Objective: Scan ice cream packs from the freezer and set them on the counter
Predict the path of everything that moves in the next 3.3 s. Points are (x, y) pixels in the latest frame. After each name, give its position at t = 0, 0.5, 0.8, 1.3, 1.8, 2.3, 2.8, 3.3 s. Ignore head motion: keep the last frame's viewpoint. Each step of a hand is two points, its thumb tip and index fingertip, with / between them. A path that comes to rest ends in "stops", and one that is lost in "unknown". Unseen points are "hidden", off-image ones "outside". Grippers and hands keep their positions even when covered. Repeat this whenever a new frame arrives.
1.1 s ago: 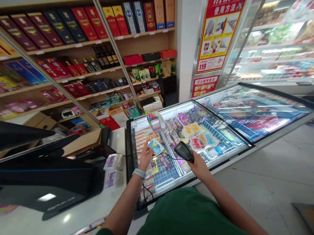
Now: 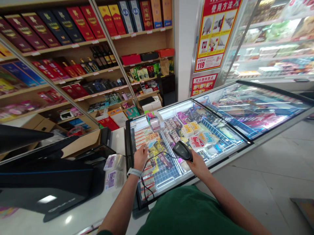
black handheld barcode scanner: (183, 151) (177, 154) (175, 155) stops
left hand: (148, 148)/(147, 145) (143, 147)/(143, 146) (143, 147)/(142, 138) (141, 148)/(143, 137) stops
right hand: (188, 159)/(185, 151) (184, 162)/(180, 154) (183, 163)/(178, 154) stops

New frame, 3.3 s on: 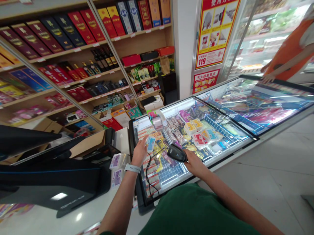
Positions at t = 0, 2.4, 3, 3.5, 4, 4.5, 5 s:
black handheld barcode scanner: (177, 153) (176, 154) (176, 153) (178, 151) (180, 151) (183, 150) (187, 149)
clear pack with blue label: (151, 144) hidden hidden (114, 178) stops
right hand: (186, 161)/(181, 154) (179, 162)/(175, 153) (185, 164)/(178, 152) (186, 162)/(181, 152) (186, 161)/(183, 153) (189, 159)/(186, 151) (193, 158)/(190, 153)

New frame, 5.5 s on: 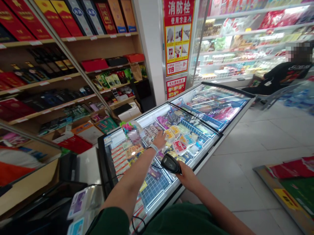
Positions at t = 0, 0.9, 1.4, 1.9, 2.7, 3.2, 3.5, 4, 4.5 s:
black handheld barcode scanner: (171, 164) (170, 163) (171, 163) (169, 163) (167, 165) (167, 165) (166, 165) (165, 166) (164, 167)
clear pack with yellow label: (169, 134) (170, 136) (170, 137) (154, 146) (139, 173) (138, 173) (136, 175) (134, 168) (135, 162)
left hand: (166, 141)/(166, 133) (167, 140)/(171, 135) (166, 140)/(168, 136) (153, 148)/(153, 149) (138, 177)/(134, 169) (142, 179)/(135, 172) (139, 180)/(134, 175) (134, 174)/(134, 173) (129, 168)/(133, 166)
right hand: (178, 173)/(174, 166) (177, 172)/(173, 166) (178, 172)/(174, 166) (176, 172)/(172, 165) (173, 172)/(170, 166) (173, 171)/(170, 165) (172, 172)/(169, 165) (172, 173)/(168, 167) (170, 174)/(167, 167)

